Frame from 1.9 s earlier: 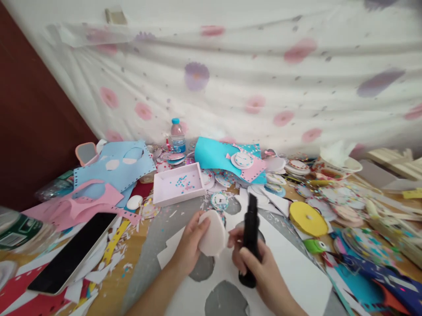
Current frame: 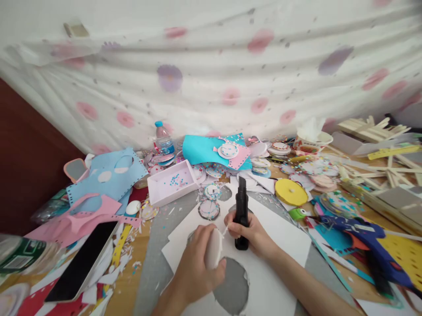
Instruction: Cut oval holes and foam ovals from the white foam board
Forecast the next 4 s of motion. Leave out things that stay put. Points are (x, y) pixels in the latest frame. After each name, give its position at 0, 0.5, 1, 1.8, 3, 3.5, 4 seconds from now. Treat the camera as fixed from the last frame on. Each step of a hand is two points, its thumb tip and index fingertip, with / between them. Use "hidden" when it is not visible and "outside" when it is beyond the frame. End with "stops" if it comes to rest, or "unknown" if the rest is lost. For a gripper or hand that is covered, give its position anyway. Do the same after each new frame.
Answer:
black utility knife: (241, 215) (245, 225) (245, 219) (250, 185) (225, 222) (220, 228) (220, 229)
white foam oval: (214, 249) (184, 297) (182, 260) (178, 294) (200, 223) stops
white foam board with oval holes: (241, 259) (230, 287) (222, 269) (230, 277) (228, 263) stops
round decorated paper disc: (209, 210) (209, 210) (209, 210) (228, 194) hidden hidden hidden
left hand: (218, 261)/(220, 231) (180, 312)/(197, 269) (183, 268)/(195, 242) (175, 307)/(193, 265) (208, 230)/(208, 209) (206, 224)/(207, 206) (207, 225)/(207, 205)
right hand: (228, 224)/(229, 225) (232, 224)/(235, 226) (232, 215)/(234, 217) (235, 187)/(238, 184) (226, 228)/(226, 223) (222, 234)/(223, 229) (222, 235)/(222, 229)

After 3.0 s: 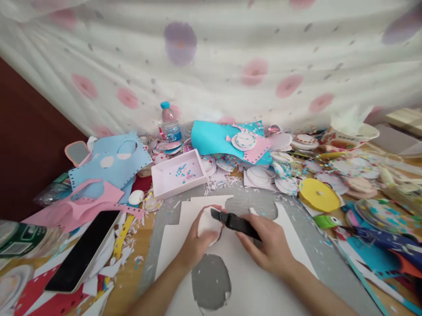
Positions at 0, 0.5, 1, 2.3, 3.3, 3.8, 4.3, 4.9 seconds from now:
black utility knife: (239, 225) (233, 232) (232, 233) (249, 224) (254, 227) (254, 223) (258, 231) (265, 215)
white foam oval: (209, 224) (211, 223) (211, 225) (229, 241) (250, 265) (243, 246) (236, 247) (213, 225)
left hand: (218, 232)/(218, 208) (216, 225)/(217, 204) (217, 227)/(218, 204) (219, 223)/(218, 223) (194, 205)/(194, 215) unknown
right hand: (240, 233)/(240, 226) (234, 239)/(235, 232) (235, 240)/(235, 232) (233, 237)/(240, 229) (255, 250)/(256, 238) (250, 237)/(248, 227) (249, 246)/(251, 236) (265, 203)/(249, 207)

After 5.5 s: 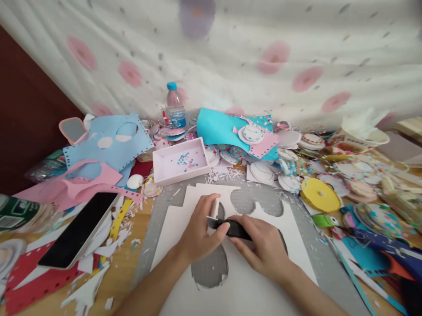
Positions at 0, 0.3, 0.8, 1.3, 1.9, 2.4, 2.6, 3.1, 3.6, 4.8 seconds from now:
black utility knife: (236, 230) (238, 229) (241, 229) (260, 211) (254, 228) (261, 220) (262, 222) (265, 225) (267, 222) hidden
white foam oval: (214, 215) (215, 215) (215, 221) (208, 216) (228, 227) (223, 222) (227, 282) hidden hidden hidden
white foam board with oval holes: (235, 255) (235, 255) (235, 255) (235, 255) (235, 255) (235, 255) (235, 255) (235, 268) (228, 269) (223, 264)
left hand: (225, 224)/(223, 198) (227, 225)/(224, 198) (229, 228)/(228, 205) (220, 216)/(220, 201) (228, 242)/(237, 205) (223, 215)/(230, 208) (227, 240)/(235, 244) (250, 282)/(244, 248) outside (226, 308)/(239, 289)
right hand: (233, 235)/(230, 223) (234, 236)/(232, 223) (236, 236)/(235, 221) (252, 213)/(253, 209) (239, 224)/(241, 227) (245, 210)/(244, 212) (247, 212)/(247, 214) (253, 217)/(251, 219) (260, 211)/(254, 214) unknown

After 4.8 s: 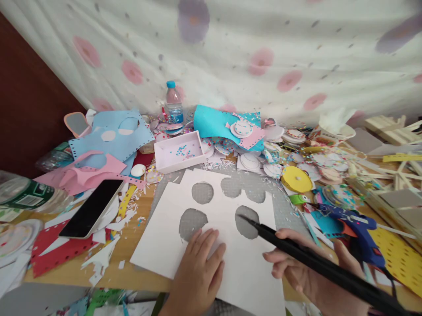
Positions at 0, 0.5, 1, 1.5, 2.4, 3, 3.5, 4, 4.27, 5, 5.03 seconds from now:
black utility knife: hidden (308, 252) (266, 273) (262, 273) (265, 270) (267, 272) (263, 277) (260, 281) (260, 283) (266, 295) (270, 292)
left hand: (217, 261)/(227, 247) (217, 261)/(229, 241) stops

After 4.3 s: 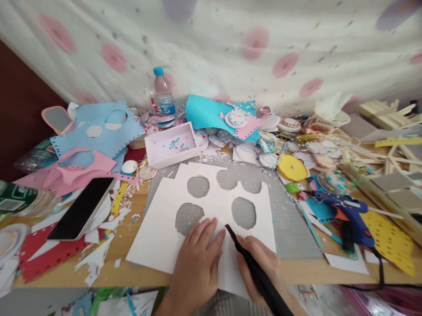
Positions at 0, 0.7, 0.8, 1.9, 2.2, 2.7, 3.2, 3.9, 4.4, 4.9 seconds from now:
black utility knife: (257, 273) (262, 284) (267, 280) (248, 240) (248, 240) (248, 240) (248, 240) (278, 252) (254, 279) (257, 272)
white foam oval: hidden hidden hidden (234, 310) (233, 306) (206, 291) (204, 274) (209, 246) hidden hidden
left hand: (213, 251)/(227, 232) (216, 251)/(227, 233) (216, 251)/(227, 233) (224, 284)/(221, 266) (225, 282)/(224, 266) (209, 263)/(211, 272) (193, 252)/(237, 256) (216, 244)/(216, 254) (220, 252)/(229, 233) (219, 251)/(228, 229)
right hand: (243, 254)/(235, 242) (249, 266)/(246, 252) (252, 262)/(252, 247) (237, 265)/(254, 287) (242, 261)/(255, 284) (289, 244)/(300, 274) (306, 281)/(303, 272) (268, 244)/(260, 242) (244, 281)/(235, 265) (248, 276)/(237, 257)

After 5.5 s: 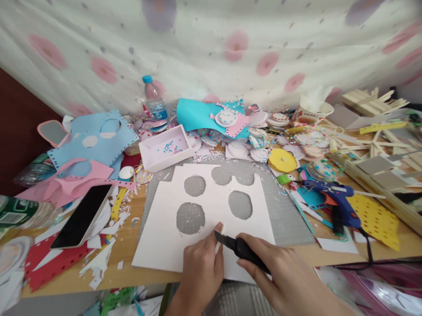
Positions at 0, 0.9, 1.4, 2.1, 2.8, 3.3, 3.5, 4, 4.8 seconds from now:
black utility knife: (247, 252) (251, 249) (256, 249) (273, 227) (251, 257) (255, 283) (239, 309) (234, 307) (235, 289)
white foam oval: hidden (222, 243) (222, 240) (211, 234) (219, 257) (211, 278) (212, 267) (210, 262) (211, 262)
left hand: (216, 245)/(223, 222) (217, 243)/(226, 224) (219, 240)/(226, 223) (217, 232)/(221, 228) (221, 257)/(210, 223) (216, 311)/(225, 262) (224, 299)/(225, 257) (221, 295)/(218, 253) (226, 282)/(224, 246)
right hand: (244, 261)/(237, 246) (247, 253)/(242, 249) (248, 252)/(241, 244) (260, 228)/(256, 225) (226, 234)/(230, 242) (241, 268)/(243, 275) (229, 305)/(240, 303) (224, 311)/(238, 304) (228, 297)/(241, 292)

